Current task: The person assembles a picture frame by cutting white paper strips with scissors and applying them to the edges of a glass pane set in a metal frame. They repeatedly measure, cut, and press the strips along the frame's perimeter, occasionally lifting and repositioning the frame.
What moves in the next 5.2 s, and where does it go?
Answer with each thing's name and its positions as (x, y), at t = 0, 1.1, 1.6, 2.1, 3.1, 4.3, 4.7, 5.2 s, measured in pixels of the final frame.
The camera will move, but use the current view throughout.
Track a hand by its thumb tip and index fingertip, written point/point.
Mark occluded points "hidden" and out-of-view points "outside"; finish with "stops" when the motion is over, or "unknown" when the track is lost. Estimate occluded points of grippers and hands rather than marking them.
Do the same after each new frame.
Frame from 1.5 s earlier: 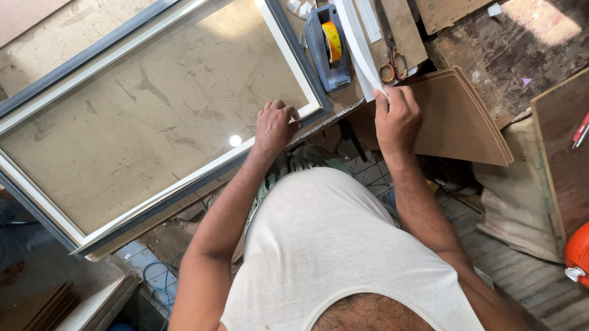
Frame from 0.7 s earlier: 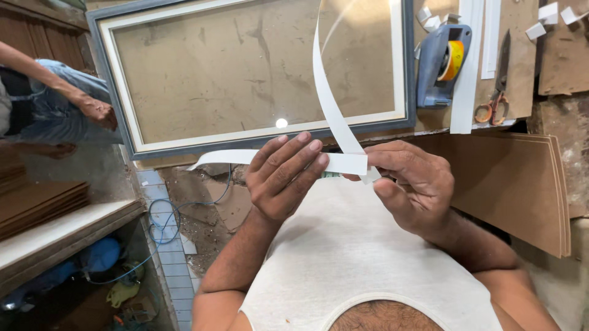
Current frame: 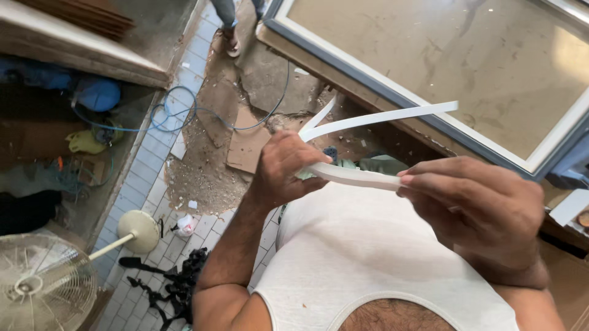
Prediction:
orange-handled scissors: outside outside outside outside (502, 224) outside outside outside
long white paper strip: (354, 176) (356, 174) (415, 175) (462, 169) (413, 190) (402, 169) (475, 164) (459, 147)
long white paper strip: hidden hidden hidden hidden hidden hidden (534, 166) (364, 71)
left hand: (334, 180)/(325, 163) (388, 178)/(394, 177) (510, 202)/(506, 201) (585, 185)/(570, 180) (493, 219)/(480, 209) (458, 192)/(457, 173) (554, 182)/(540, 171) (374, 95)/(367, 82)
right hand: (400, 189)/(407, 178) (406, 176)/(416, 164) outside outside (508, 276)/(524, 242) outside outside outside

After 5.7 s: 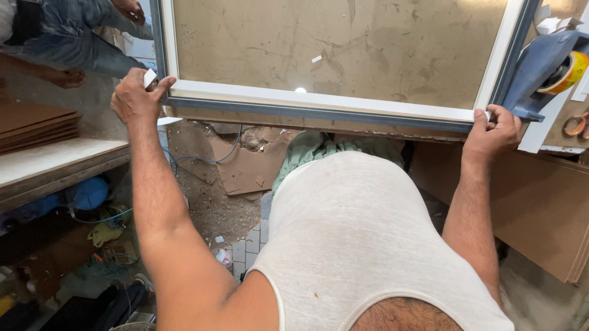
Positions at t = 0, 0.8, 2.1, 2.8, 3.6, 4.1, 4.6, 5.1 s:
long white paper strip: (322, 101) (307, 106) (339, 109) stops
long white paper strip: (150, 80) (151, 103) (309, 122) (380, 61) outside outside stops
left hand: (174, 81)/(150, 80) (179, 96)/(158, 96) (321, 137)/(294, 117) (195, 74)/(187, 70) outside outside (155, 37)/(153, 36) (227, 89)/(215, 88)
right hand: (481, 112)/(490, 108) (454, 99)/(459, 96) (300, 142)/(305, 134) (588, 45)/(586, 41) outside outside outside/(571, 70) (531, 128)/(546, 132)

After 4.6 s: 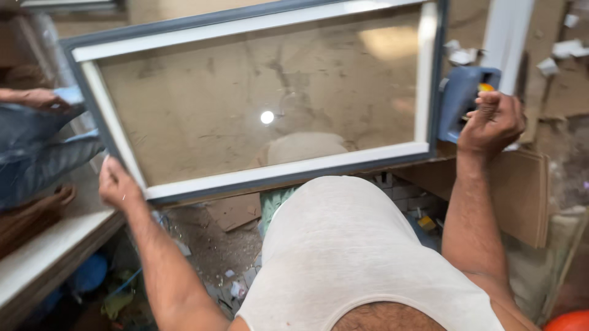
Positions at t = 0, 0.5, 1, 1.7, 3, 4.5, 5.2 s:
white paper strip: hidden (480, 97) (497, 102) (508, 182) (279, 244) (232, 272) (272, 291)
left hand: (109, 155)/(107, 152) (191, 179)/(179, 181) (274, 161)/(267, 159) (400, 169)/(394, 162) (239, 252)/(257, 217) (217, 315)/(234, 286) outside/(253, 319)
right hand: (493, 96)/(480, 100) (468, 136)/(482, 136) (486, 142)/(495, 143) (588, 221)/outside (311, 270)/(306, 260) (307, 287)/(300, 278) (297, 308)/(291, 287)

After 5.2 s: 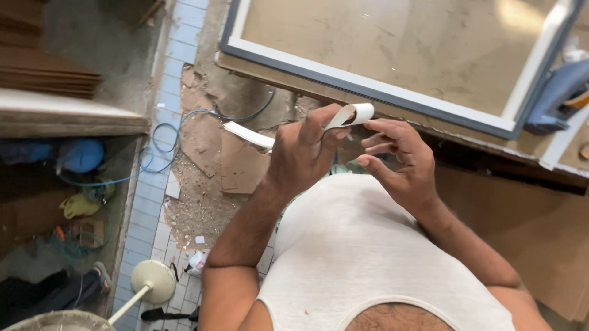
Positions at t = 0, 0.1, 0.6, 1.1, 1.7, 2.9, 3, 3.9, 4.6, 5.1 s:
white paper strip: (350, 115) (360, 130) (391, 154) (449, 153) (571, 95) outside outside (514, 17) (546, 66) (546, 68)
white paper strip: hidden hidden hidden hidden hidden hidden hidden (554, 41) (544, 10) outside
left hand: (339, 130)/(331, 110) (354, 144)/(350, 125) (379, 163)/(379, 154) (445, 161)/(442, 155) (573, 99)/(545, 108) outside outside (519, 22)/(520, 10) (511, 33)/(510, 14) (483, 88)/(507, 58)
right hand: (359, 159)/(370, 125) (364, 167)/(384, 125) (388, 159)/(395, 155) (470, 147)/(461, 151) outside outside outside (575, 103)/(576, 102) (528, 95)/(543, 87) (498, 119)/(526, 102)

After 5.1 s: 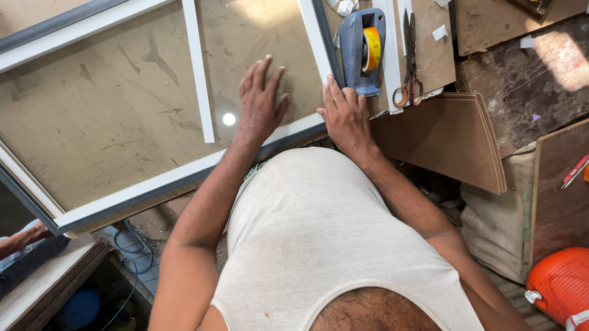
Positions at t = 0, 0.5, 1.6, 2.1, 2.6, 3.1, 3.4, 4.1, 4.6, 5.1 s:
white paper strip: (318, 46) (324, 59) (326, 61) (324, 57) (323, 57) (324, 58) (323, 57) (319, 49) stops
left hand: (287, 94)/(279, 64) (312, 96)/(322, 68) (319, 103)/(323, 67) (322, 113)/(323, 67) (317, 116)/(322, 67) stops
right hand: (318, 112)/(326, 86) (378, 94)/(386, 88) (376, 84)/(372, 88) (372, 94)/(374, 98) (357, 115)/(354, 118) (335, 113)/(344, 111) (332, 111)/(344, 112) (344, 123)/(367, 116) (380, 83)/(375, 87) (368, 93)/(374, 98)

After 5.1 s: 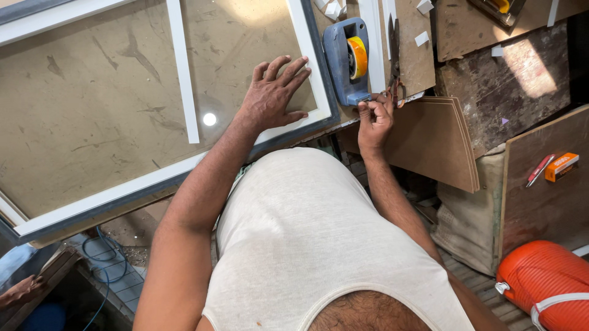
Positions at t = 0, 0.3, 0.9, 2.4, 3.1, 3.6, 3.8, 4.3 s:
white paper strip: (307, 46) (303, 44) (300, 14) (299, 19) (296, 28) stops
white paper strip: (182, 63) (182, 63) (182, 63) (182, 63) (182, 63) (182, 63) (182, 63) (168, 52)
left hand: (306, 118)/(309, 69) (304, 116)/(307, 69) (360, 89)/(354, 64) outside outside outside outside (170, 121)/(161, 113)
right hand: (356, 95)/(361, 100) (356, 98)/(360, 100) (353, 93)/(362, 75) outside outside (392, 40)/(409, 9) (367, 72)/(371, 61) (348, 71)/(346, 78)

